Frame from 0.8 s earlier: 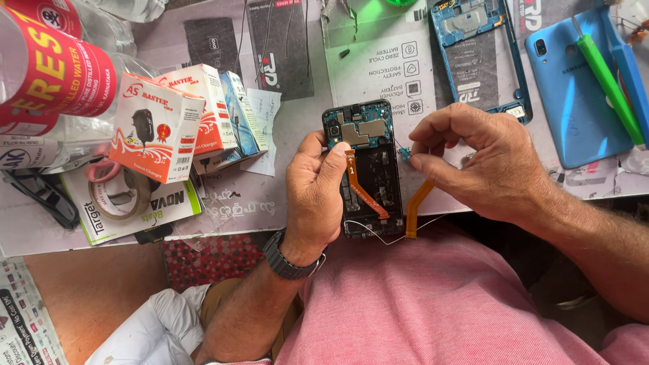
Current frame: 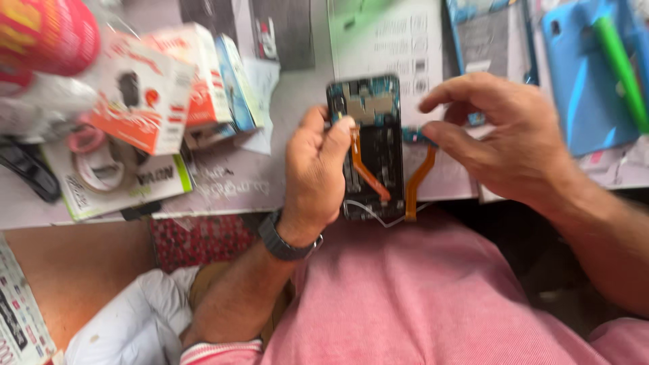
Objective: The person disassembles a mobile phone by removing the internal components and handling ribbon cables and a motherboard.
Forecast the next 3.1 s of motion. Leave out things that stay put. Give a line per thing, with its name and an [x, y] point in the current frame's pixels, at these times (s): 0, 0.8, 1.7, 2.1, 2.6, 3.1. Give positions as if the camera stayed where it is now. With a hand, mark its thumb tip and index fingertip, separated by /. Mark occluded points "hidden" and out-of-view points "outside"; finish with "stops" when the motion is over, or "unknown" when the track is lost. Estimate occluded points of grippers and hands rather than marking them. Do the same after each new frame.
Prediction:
opened phone with exposed motherboard: [368, 149] [372, 157] [365, 141] [364, 137] [362, 133] [358, 134]
left hand: [347, 121]/[356, 116] [353, 127]/[363, 129] [346, 109]/[349, 124] [346, 108]/[350, 118] [344, 106]/[347, 119] [342, 107]/[348, 106]
right hand: [426, 129]/[427, 102] [396, 113]/[387, 79] [407, 75]/[423, 80] [412, 184]/[412, 167] [375, 187]/[363, 130] [466, 165]/[470, 140]

